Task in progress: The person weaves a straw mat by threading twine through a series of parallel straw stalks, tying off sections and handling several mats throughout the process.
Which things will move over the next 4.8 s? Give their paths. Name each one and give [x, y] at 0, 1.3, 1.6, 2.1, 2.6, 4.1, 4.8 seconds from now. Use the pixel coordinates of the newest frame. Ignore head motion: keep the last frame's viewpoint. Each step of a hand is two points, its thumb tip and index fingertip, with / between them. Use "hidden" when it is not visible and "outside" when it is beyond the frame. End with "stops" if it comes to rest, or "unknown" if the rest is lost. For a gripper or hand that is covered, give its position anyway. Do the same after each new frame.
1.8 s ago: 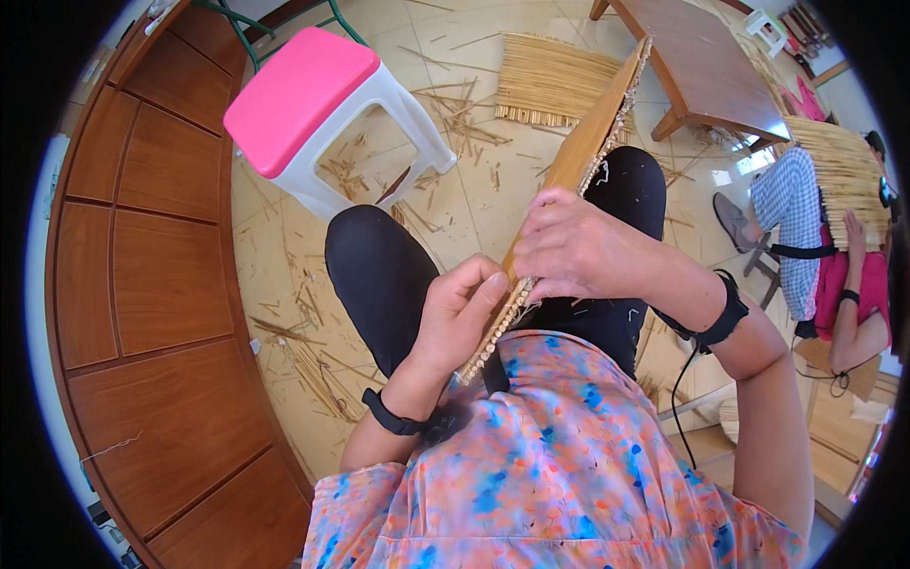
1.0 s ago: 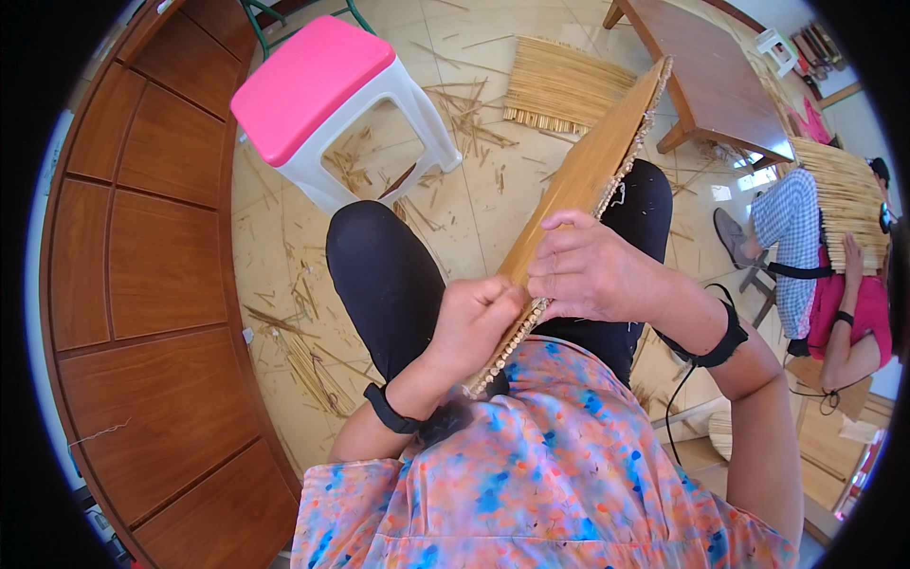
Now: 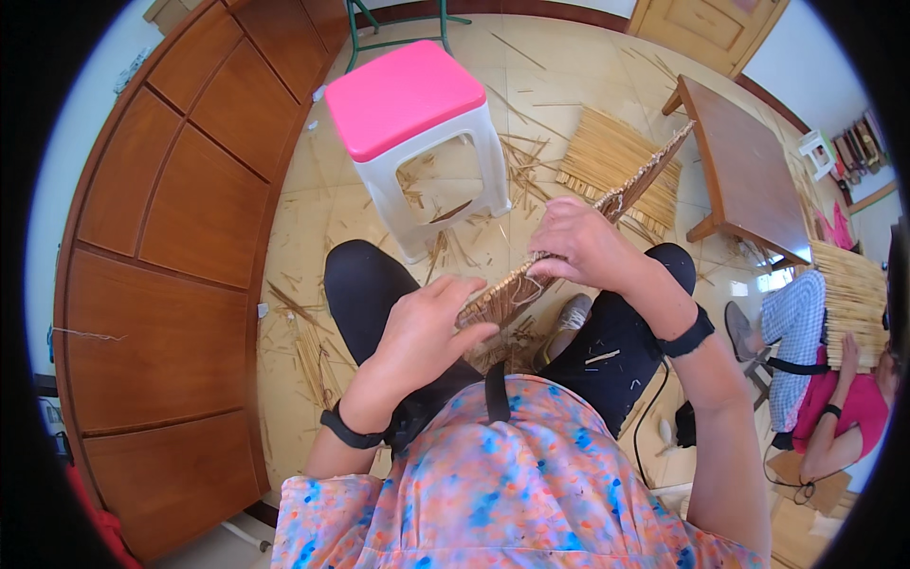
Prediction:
large woven straw mat: [569, 256] [559, 234] [557, 219] [550, 222] [585, 245] [613, 284] [613, 272]
needle with white twine: [526, 289] [526, 289] [526, 289] [526, 289] [526, 289] [613, 386] hidden
left hand: [489, 328]/[481, 292] [455, 262]/[454, 246] [445, 262]/[443, 248] [437, 251]/[435, 254] [480, 296]/[494, 294] [608, 392]/[613, 380] [645, 373]/[630, 372]
right hand: [533, 279]/[538, 256] [548, 205]/[550, 203] [544, 234]/[547, 228] [525, 243]/[531, 218] [538, 270]/[551, 269] [654, 337]/[656, 334] [658, 349]/[665, 365]

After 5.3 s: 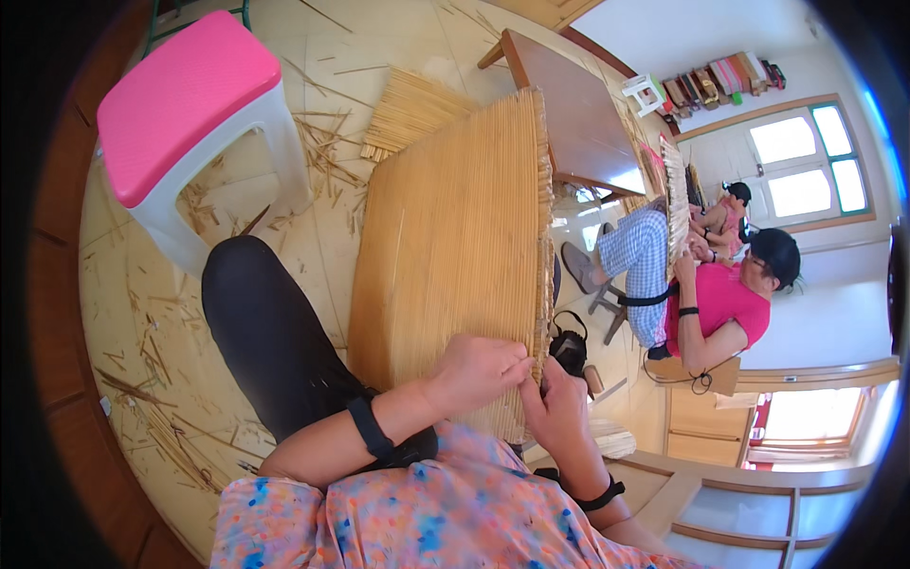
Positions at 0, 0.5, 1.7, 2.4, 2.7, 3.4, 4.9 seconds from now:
large woven straw mat: [455, 256] [437, 258] [501, 230] [582, 191] [625, 180] [602, 198] [595, 194]
left hand: [527, 363]/[509, 372] [532, 362]/[508, 370] [321, 275]/[304, 271] [384, 327]/[384, 288] [401, 369]/[405, 319] [407, 351]/[406, 346] [419, 349]/[421, 348]
right hand: [521, 378]/[538, 389] [529, 374]/[531, 376] [630, 366]/[628, 348] [665, 376]/[662, 345] [664, 372]/[664, 338] [656, 365]/[651, 336] [654, 358]/[648, 330]

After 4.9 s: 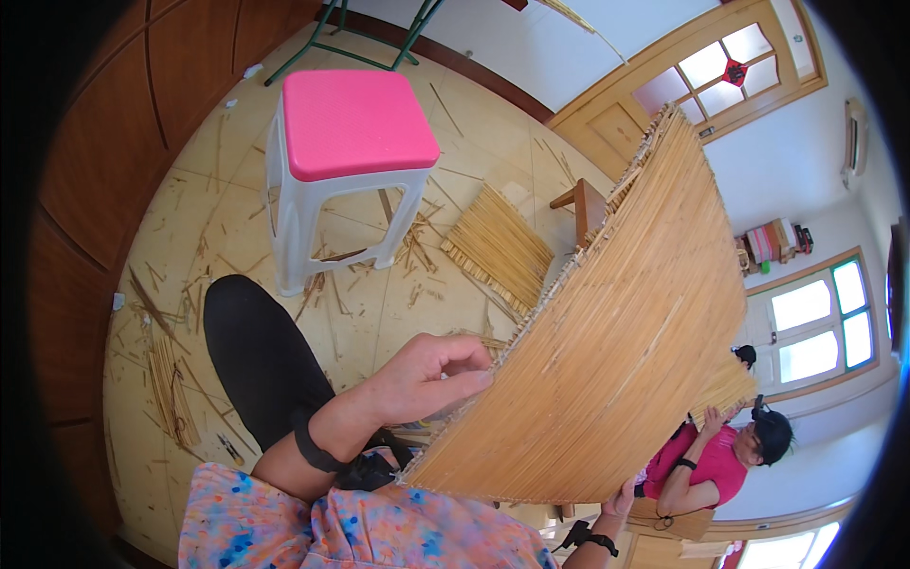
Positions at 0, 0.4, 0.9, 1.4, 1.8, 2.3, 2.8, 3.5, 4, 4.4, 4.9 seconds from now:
large woven straw mat: [614, 330] [598, 334] [593, 334] [586, 331] [584, 332] [587, 332] [591, 316] [605, 295] [573, 325] [563, 327] [549, 318]
left hand: [486, 378]/[483, 381] [490, 357]/[495, 357] [489, 359]/[472, 368] [473, 346]/[466, 369] [452, 321]/[480, 360] [474, 356]/[463, 372] [463, 341]/[458, 355] [445, 311]/[472, 319] [459, 323]/[477, 324] [460, 351]/[484, 315] [424, 318]/[438, 306]
right hand: [629, 482]/[630, 459] [622, 482]/[622, 459] [620, 478]/[618, 459] [619, 476]/[617, 456] [618, 474]/[613, 452] [617, 476]/[615, 454] [624, 465]/[620, 440] [632, 456]/[635, 432] [626, 459]/[624, 440] [633, 456]/[628, 440] [663, 426]/[657, 405]

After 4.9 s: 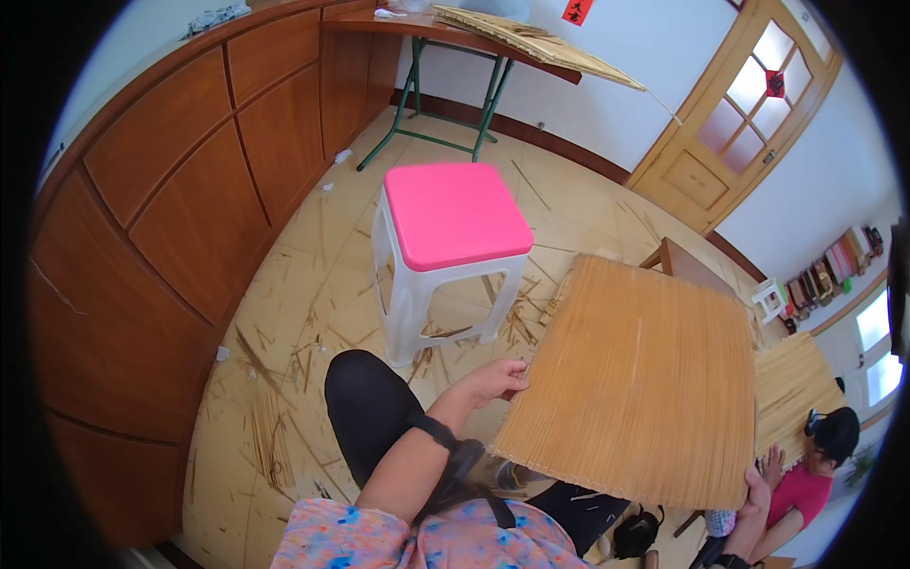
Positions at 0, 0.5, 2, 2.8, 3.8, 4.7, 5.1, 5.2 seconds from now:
large woven straw mat: [640, 377] [635, 351] [591, 370] [600, 372] [580, 354] [589, 377] [581, 377] [580, 377]
needle with white twine: hidden hidden hidden hidden [543, 436] [561, 436] [569, 436] [570, 436]
left hand: [528, 384]/[541, 373] [511, 392]/[509, 366] [540, 443]/[556, 411] [523, 473]/[543, 427] [522, 443]/[533, 429] [563, 448]/[565, 448] [577, 442]/[574, 445] [575, 439]/[573, 441]
right hand: [747, 468]/[743, 448] [708, 417]/[704, 407] [601, 433]/[602, 431] [559, 449]/[567, 451] [534, 466]/[553, 457] [571, 456]/[584, 463] [579, 454]/[591, 466] [579, 453]/[592, 466]

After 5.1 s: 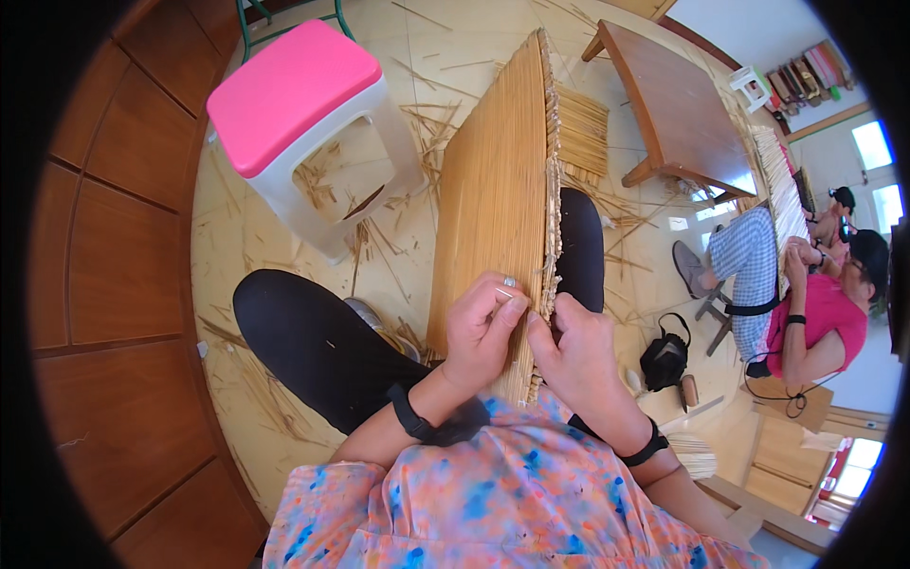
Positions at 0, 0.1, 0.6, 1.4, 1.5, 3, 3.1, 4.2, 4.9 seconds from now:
large woven straw mat: [500, 206] [498, 207] [488, 213] [452, 231] [452, 231] [444, 228] [443, 229] [463, 222] [461, 220]
needle with white twine: [509, 294] [509, 295] [503, 294] [417, 304] [413, 302] [402, 306] [402, 307] [389, 279] [391, 336]
left hand: [522, 302]/[522, 305] [518, 297]/[517, 301] [481, 297]/[488, 308] [401, 289]/[415, 302] [395, 289]/[409, 302] [385, 285]/[389, 324] [388, 285]/[391, 325] [293, 270]/[322, 242] [341, 359]/[352, 342]
right hand: [531, 316]/[554, 329] [531, 315]/[556, 330] [541, 302]/[515, 258] [454, 314]/[444, 285] [451, 311]/[442, 284] [437, 316]/[425, 288] [438, 321]/[424, 293] [479, 321]/[461, 291] [474, 321]/[457, 293]

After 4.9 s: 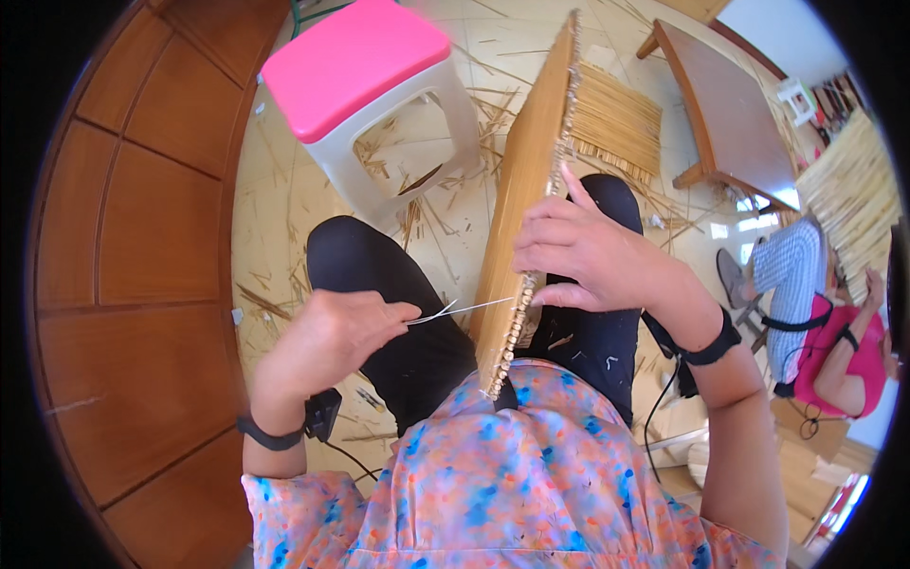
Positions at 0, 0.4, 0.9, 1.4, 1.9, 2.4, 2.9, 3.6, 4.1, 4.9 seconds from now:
needle with white twine: [452, 310] [418, 278] [399, 233] [470, 270] [495, 284] [533, 303] [537, 304] [522, 299] [532, 307] [531, 306]
left hand: [397, 330]/[410, 313] [388, 294]/[388, 308] [368, 216]/[379, 226] [410, 252]/[435, 253] [463, 308]/[456, 300] [516, 314]/[518, 300] [491, 319]/[510, 299] [479, 317]/[483, 303] [486, 322]/[507, 302] [487, 320]/[507, 297]
right hand: [537, 302]/[523, 272] [510, 293]/[496, 267] [490, 283]/[490, 267] [533, 315]/[519, 287] [575, 317]/[550, 285] [579, 313]/[568, 294] [583, 309]/[583, 297] [579, 321]/[582, 309] stops

